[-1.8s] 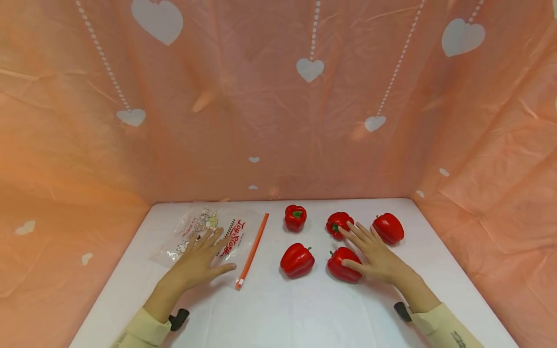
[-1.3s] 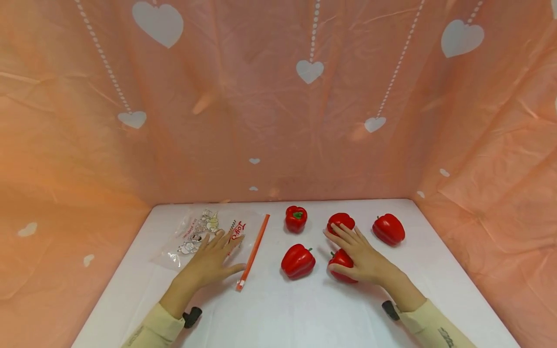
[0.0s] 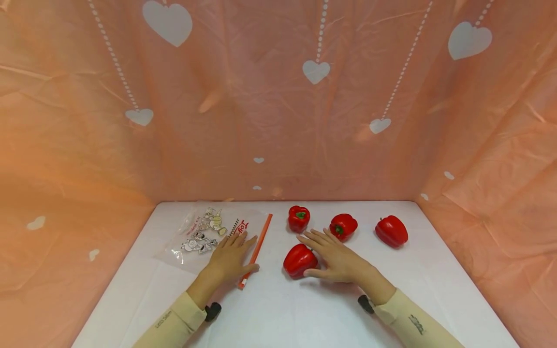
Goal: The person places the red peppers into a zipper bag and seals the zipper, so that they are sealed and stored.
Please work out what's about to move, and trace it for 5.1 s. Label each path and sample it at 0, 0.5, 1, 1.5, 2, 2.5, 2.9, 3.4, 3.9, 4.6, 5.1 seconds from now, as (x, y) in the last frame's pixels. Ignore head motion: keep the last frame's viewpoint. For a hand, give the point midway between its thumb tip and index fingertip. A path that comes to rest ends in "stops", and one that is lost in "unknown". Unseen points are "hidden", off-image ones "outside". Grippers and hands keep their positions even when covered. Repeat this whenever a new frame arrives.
red bell pepper: (299, 261) (299, 261) (299, 262) (296, 266) (289, 263) (285, 252) (282, 246) (278, 239) (272, 234) (265, 233) (261, 231)
left hand: (253, 253) (252, 251) (248, 256) (246, 257) (244, 254) (244, 252) (245, 250) (244, 245) (243, 242) (242, 236) (240, 233)
right hand: (299, 257) (303, 257) (305, 260) (301, 265) (294, 262) (290, 253) (286, 247) (282, 241) (276, 236) (270, 234) (266, 232)

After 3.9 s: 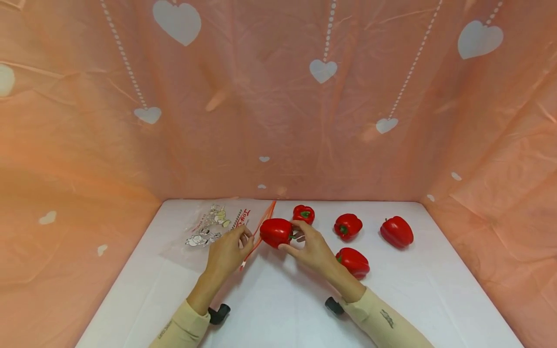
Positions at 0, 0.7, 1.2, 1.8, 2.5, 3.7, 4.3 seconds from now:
red bell pepper: (277, 233) (270, 231) (266, 230) (260, 228) (246, 228) stops
left hand: (248, 240) (246, 234) (245, 231) stops
right hand: (280, 235) (274, 232) (271, 231) (263, 228) (265, 229) (296, 212) (299, 212)

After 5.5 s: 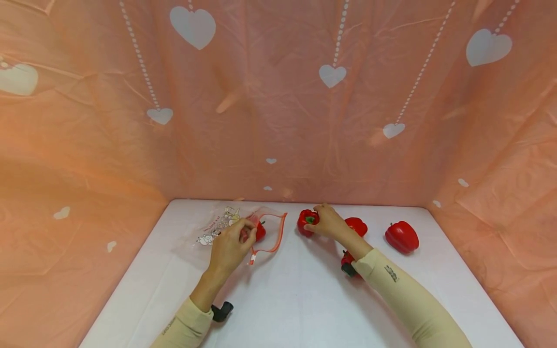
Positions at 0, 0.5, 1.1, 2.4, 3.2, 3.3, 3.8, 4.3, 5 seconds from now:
red bell pepper: (253, 229) (253, 229) (253, 229) (253, 229) (246, 225) (245, 225) (242, 225) (242, 225) (237, 221)
red bell pepper: (308, 222) (309, 230) (305, 236) (277, 235) (271, 236) (271, 237) (268, 243) (266, 245) (260, 239)
right hand: (306, 219) (307, 230) (303, 234) (282, 239) (274, 240) (273, 240) (273, 242) (270, 246) (264, 242)

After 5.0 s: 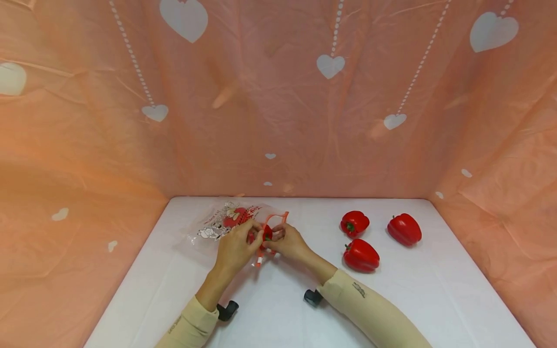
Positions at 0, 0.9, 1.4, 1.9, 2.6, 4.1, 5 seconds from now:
red bell pepper: (361, 255) (361, 255) (361, 255) (361, 255) (361, 255) (362, 256) (335, 251)
right hand: (264, 239) (275, 240) (299, 244) (322, 241) (345, 248) (367, 261) (342, 256)

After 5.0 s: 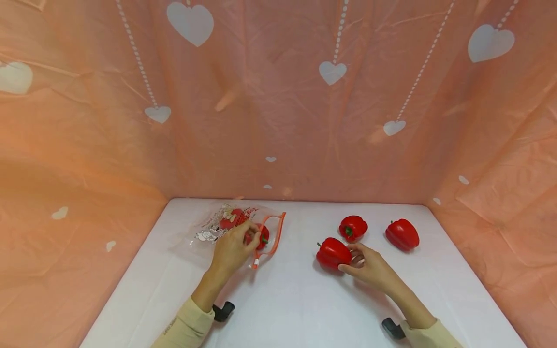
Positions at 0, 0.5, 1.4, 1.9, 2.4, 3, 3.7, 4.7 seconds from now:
red bell pepper: (334, 254) (312, 250) (287, 242) (281, 241) (277, 243) (280, 239) (272, 239) (263, 239)
right hand: (340, 259) (318, 254) (291, 248) (285, 247) (285, 248) (289, 245) (278, 244) (266, 244)

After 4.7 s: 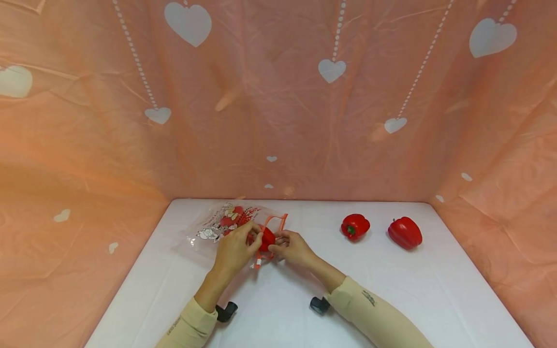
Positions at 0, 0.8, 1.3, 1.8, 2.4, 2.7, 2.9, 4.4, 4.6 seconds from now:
red bell pepper: (265, 239) (257, 233) stops
right hand: (268, 244) (260, 242) (262, 237) (264, 237) (274, 240) (285, 240) (292, 239) (342, 225) (345, 224)

